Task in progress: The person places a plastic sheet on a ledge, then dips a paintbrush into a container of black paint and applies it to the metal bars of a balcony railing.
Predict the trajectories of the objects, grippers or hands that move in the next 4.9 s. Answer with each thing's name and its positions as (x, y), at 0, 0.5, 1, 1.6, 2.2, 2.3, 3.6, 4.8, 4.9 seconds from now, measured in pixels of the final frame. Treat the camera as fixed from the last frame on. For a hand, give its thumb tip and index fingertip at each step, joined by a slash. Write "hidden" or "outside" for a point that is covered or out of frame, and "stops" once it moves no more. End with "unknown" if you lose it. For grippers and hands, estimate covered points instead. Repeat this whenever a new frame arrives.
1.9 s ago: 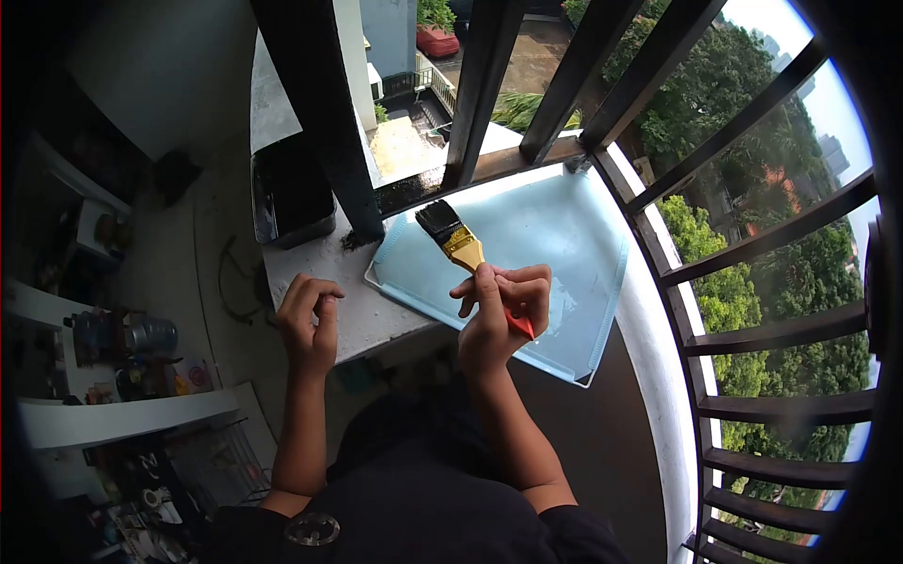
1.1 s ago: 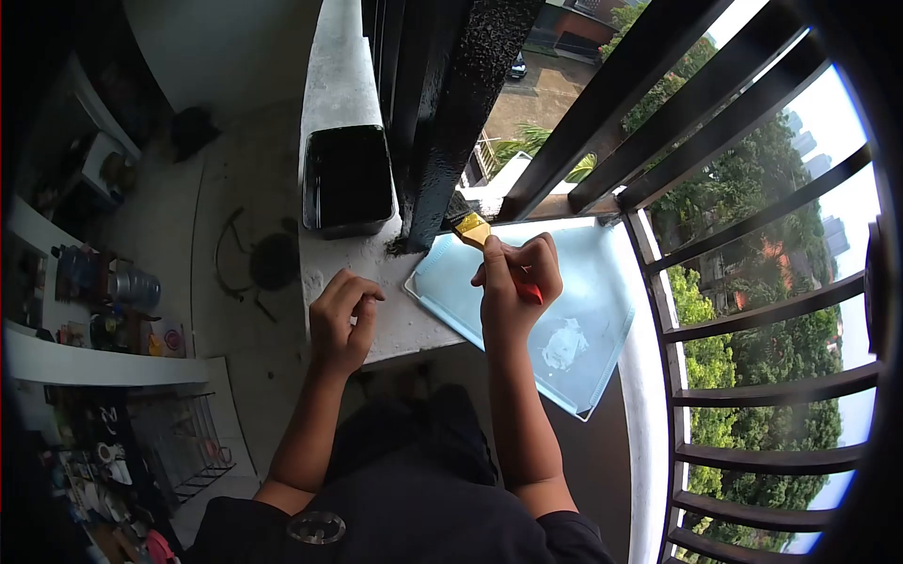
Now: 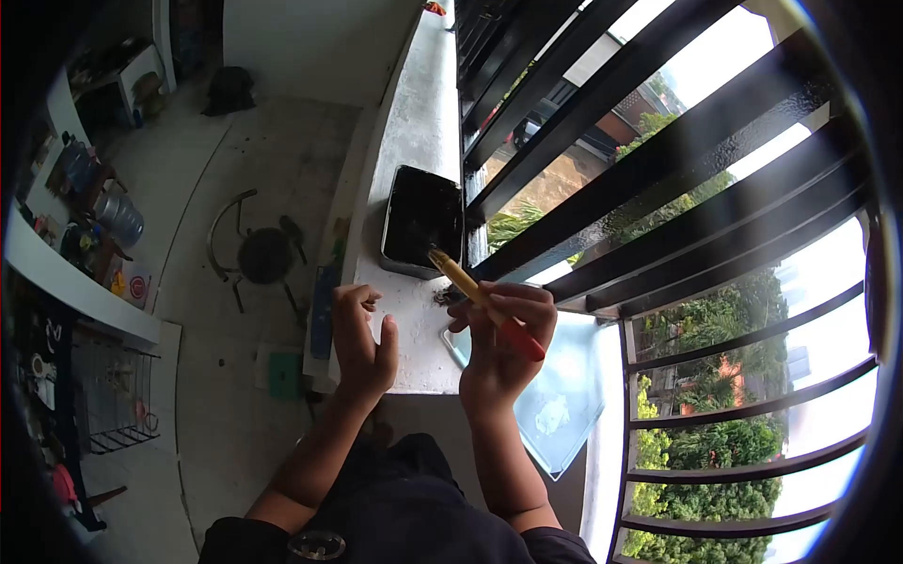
paintbrush with red-tipped wooden handle: (476, 293) (567, 327) (545, 325) (571, 317) (549, 317) (558, 317) (574, 327) (604, 307) (587, 304)
left hand: (393, 318)/(378, 294) (504, 423)/(504, 419) (496, 422)/(494, 419) (499, 418)/(495, 413) (498, 419)/(497, 414) (498, 418)/(497, 413) (500, 415)/(496, 408) (500, 402)/(503, 394) (501, 399)/(504, 394)
right hand: (466, 306)/(490, 303) (545, 360)/(545, 358) (518, 362)/(521, 356) (541, 357)/(548, 352) (541, 351)/(538, 350) (552, 348)/(550, 347) (573, 331)/(576, 350) (570, 351)/(579, 343) (553, 348)/(561, 341)

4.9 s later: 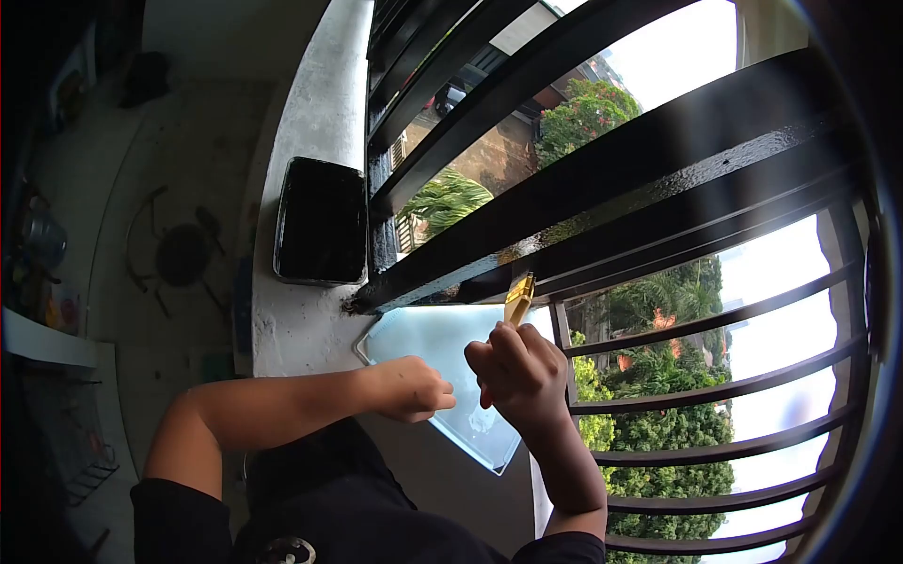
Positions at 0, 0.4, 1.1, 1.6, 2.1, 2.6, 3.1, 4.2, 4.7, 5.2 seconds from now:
paintbrush with red-tipped wooden handle: (514, 316) (496, 309) (487, 315) (575, 323) (564, 301) (627, 310) (591, 289) (703, 272) (767, 241) (673, 285)
right hand: (478, 366)/(486, 360) (470, 369)/(477, 356) (461, 373)/(466, 356) (567, 335)/(571, 359) (542, 325)/(553, 352) (620, 308)/(631, 358) (583, 308)/(598, 341) (713, 271)/(736, 303) (764, 237)/(783, 273) (652, 293)/(653, 268)

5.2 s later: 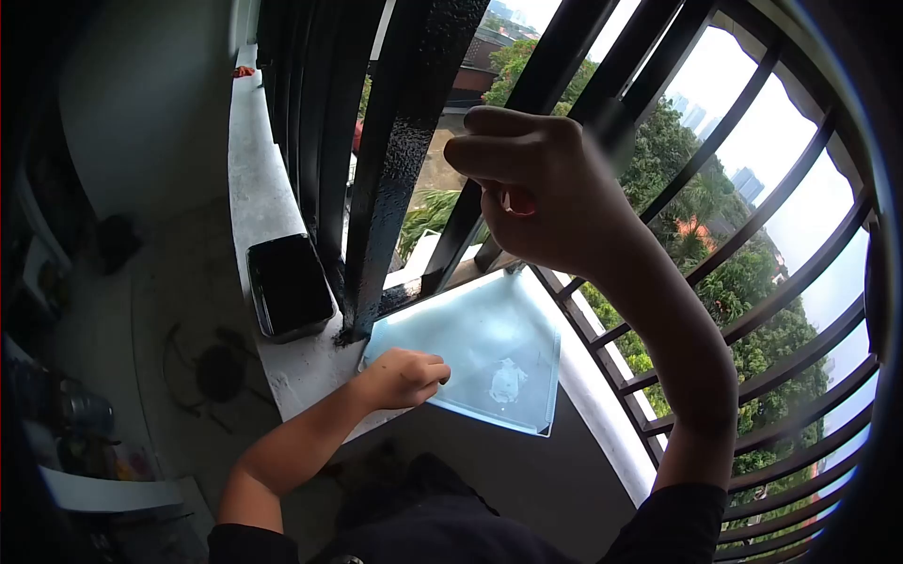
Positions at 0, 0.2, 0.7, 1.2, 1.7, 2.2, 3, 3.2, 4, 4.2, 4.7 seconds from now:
paintbrush with red-tipped wooden handle: (505, 169) (517, 197) (436, 315) (584, 113) (587, 88) (576, 36) outside (604, 2) outside hidden hidden
left hand: (434, 382)/(439, 382) (438, 389)/(442, 391) (438, 406)/(445, 407) (436, 399)/(445, 398) (433, 389)/(442, 389) (436, 388)/(440, 388) (439, 394)/(438, 392) (439, 393)/(439, 393) (438, 392)/(440, 391) (437, 390)/(440, 389) (434, 382)/(437, 382)
right hand: (498, 189)/(461, 170) (486, 228)/(470, 206) (417, 363)/(415, 351) (558, 123)/(568, 115) (563, 90)/(569, 88) (581, 49)/(531, 18) outside outside outside unknown

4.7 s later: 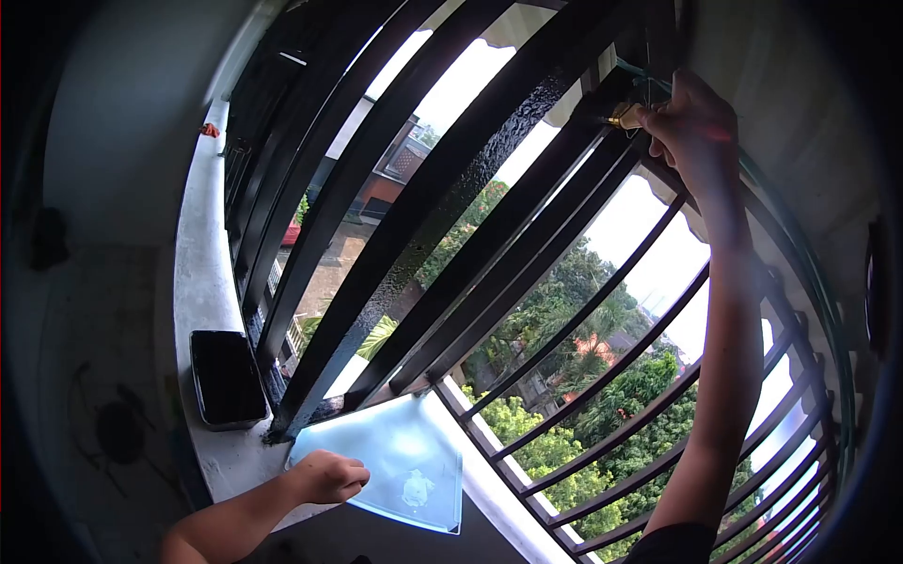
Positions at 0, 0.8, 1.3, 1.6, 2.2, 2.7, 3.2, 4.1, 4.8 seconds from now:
paintbrush with red-tipped wooden handle: (643, 118) (644, 105) (645, 91) (634, 118) (636, 126) (620, 147) (593, 190) (551, 239) (409, 383)
right hand: (638, 114)/(653, 113) (647, 99)/(663, 100) (634, 81)/(651, 84) (631, 118)/(648, 116) (630, 124)/(654, 125) (646, 165)/(650, 179) (628, 217)/(635, 219) (557, 272)/(575, 282) (400, 453)/(401, 424)

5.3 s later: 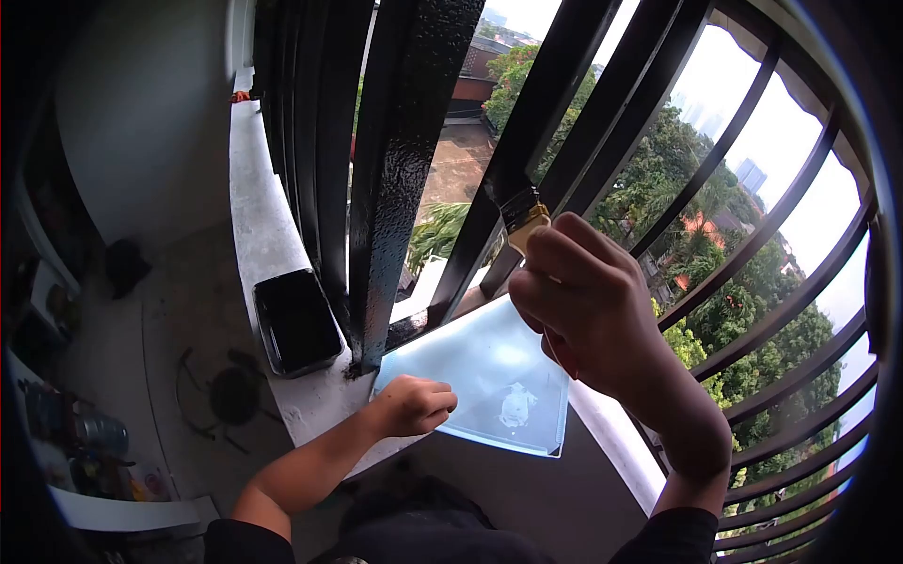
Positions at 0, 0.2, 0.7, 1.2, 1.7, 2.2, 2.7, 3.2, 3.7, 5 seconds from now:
paintbrush with red-tipped wooden handle: (533, 243) (613, 212) (530, 333) (506, 322) (497, 327) (500, 319) (535, 349) (582, 325) (536, 306) (521, 311)
left hand: (443, 409)/(445, 409) (449, 412)/(447, 414) (444, 407)/(448, 406) (441, 438)/(449, 423) (441, 439)/(437, 419) (440, 437)/(436, 419) (439, 439)/(435, 420) (437, 438)/(433, 419) stops
right hand: (525, 320)/(532, 299) (621, 262)/(645, 278) (543, 341)/(561, 344) (512, 321)/(531, 324) (502, 320)/(519, 325) (506, 313)/(524, 319) (536, 324)/(533, 327) (593, 330)/(601, 340) (533, 320)/(558, 357) (518, 325)/(547, 347)

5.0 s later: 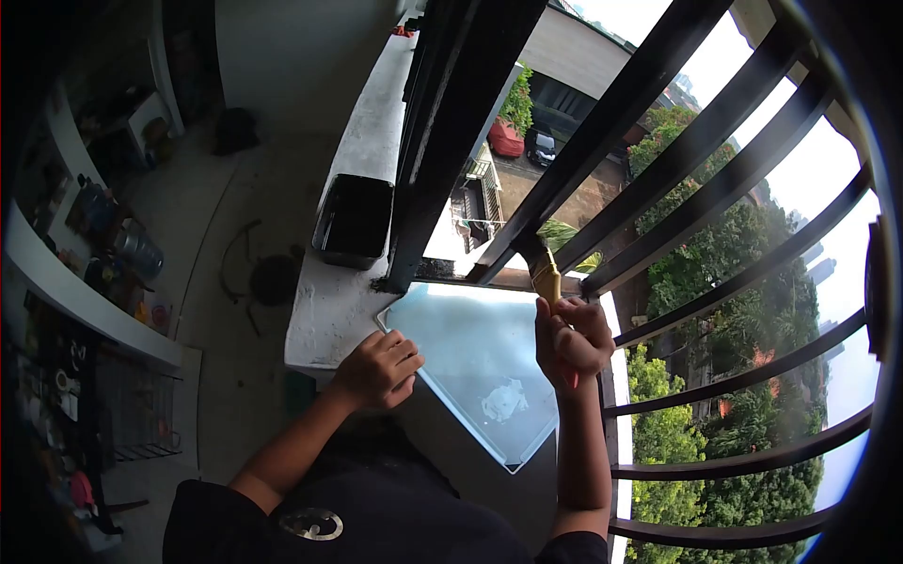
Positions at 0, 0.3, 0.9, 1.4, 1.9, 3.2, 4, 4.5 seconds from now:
paintbrush with red-tipped wooden handle: (547, 286) (553, 286) (496, 336) (572, 270) (618, 247) (629, 233) (645, 254) (715, 198)
right hand: (539, 299)/(555, 335) (538, 300)/(549, 339) (493, 337)/(509, 357) (569, 275)/(582, 313) (637, 252)/(652, 266) (685, 224)/(662, 237) (696, 256)/(665, 270) (779, 213)/(739, 224)

